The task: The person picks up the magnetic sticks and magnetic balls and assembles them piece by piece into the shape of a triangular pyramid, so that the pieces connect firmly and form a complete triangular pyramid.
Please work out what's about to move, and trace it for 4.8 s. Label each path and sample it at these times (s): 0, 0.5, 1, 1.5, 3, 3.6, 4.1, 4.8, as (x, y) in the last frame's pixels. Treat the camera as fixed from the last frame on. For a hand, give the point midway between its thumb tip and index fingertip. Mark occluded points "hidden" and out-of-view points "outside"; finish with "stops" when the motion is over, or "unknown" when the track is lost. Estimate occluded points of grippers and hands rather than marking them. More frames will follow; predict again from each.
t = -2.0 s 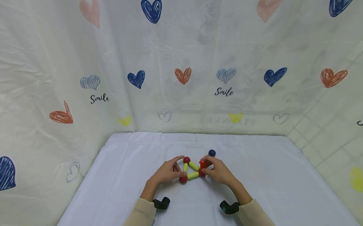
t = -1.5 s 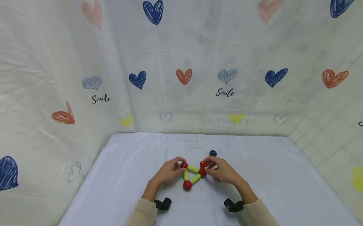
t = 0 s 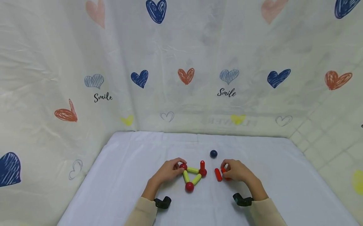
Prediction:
red magnetic stick: (202, 165) (202, 162) (200, 158) (199, 156) (191, 159) (190, 161) (189, 166) (187, 167)
red magnetic stick: (225, 172) (221, 161) (211, 163) (205, 169) (207, 169) (207, 168) (208, 169) (205, 163)
red magnetic stick: (218, 175) (218, 175) (218, 175) (218, 175) (218, 175) (218, 175) (218, 175) (217, 166)
left hand: (190, 168) (190, 169) (190, 171) (190, 172) (193, 179) (195, 172) (194, 171) (192, 173)
right hand: (228, 173) (224, 163) (214, 164) (208, 171) (212, 170) (222, 170) (220, 174) (222, 169)

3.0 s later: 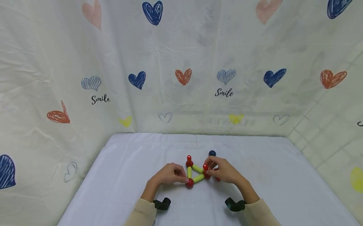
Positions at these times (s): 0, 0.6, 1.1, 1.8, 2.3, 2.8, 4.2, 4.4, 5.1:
red magnetic stick: (189, 159) (188, 162) (187, 167) (186, 167) (185, 167) (185, 167) (188, 167) stops
red magnetic stick: (205, 169) (206, 168) (207, 169) (203, 164) (199, 157) (196, 154) stops
red magnetic stick: (218, 178) (218, 178) (217, 175) (216, 166) (211, 164) (207, 165) (201, 168) stops
left hand: (191, 180) (194, 172) (192, 172) (191, 173) (189, 173) (190, 173) stops
right hand: (210, 170) (220, 170) (218, 174) (220, 169) (215, 165) (211, 167) (205, 171) stops

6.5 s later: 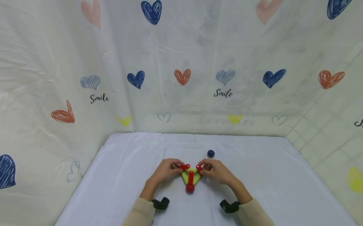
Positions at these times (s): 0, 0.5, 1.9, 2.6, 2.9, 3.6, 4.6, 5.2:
blue magnetic ball: (210, 154) (210, 154) (210, 154) (209, 153) (202, 152) (191, 160) stops
right hand: (203, 170) (202, 172) (219, 154) (212, 153) (205, 153) (193, 161) stops

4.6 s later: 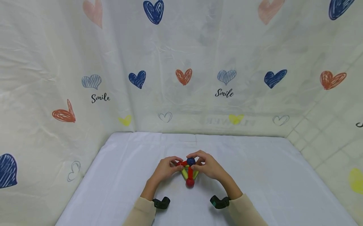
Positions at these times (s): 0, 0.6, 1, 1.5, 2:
right hand: (193, 163) (194, 164) (200, 162) (203, 167) (201, 167)

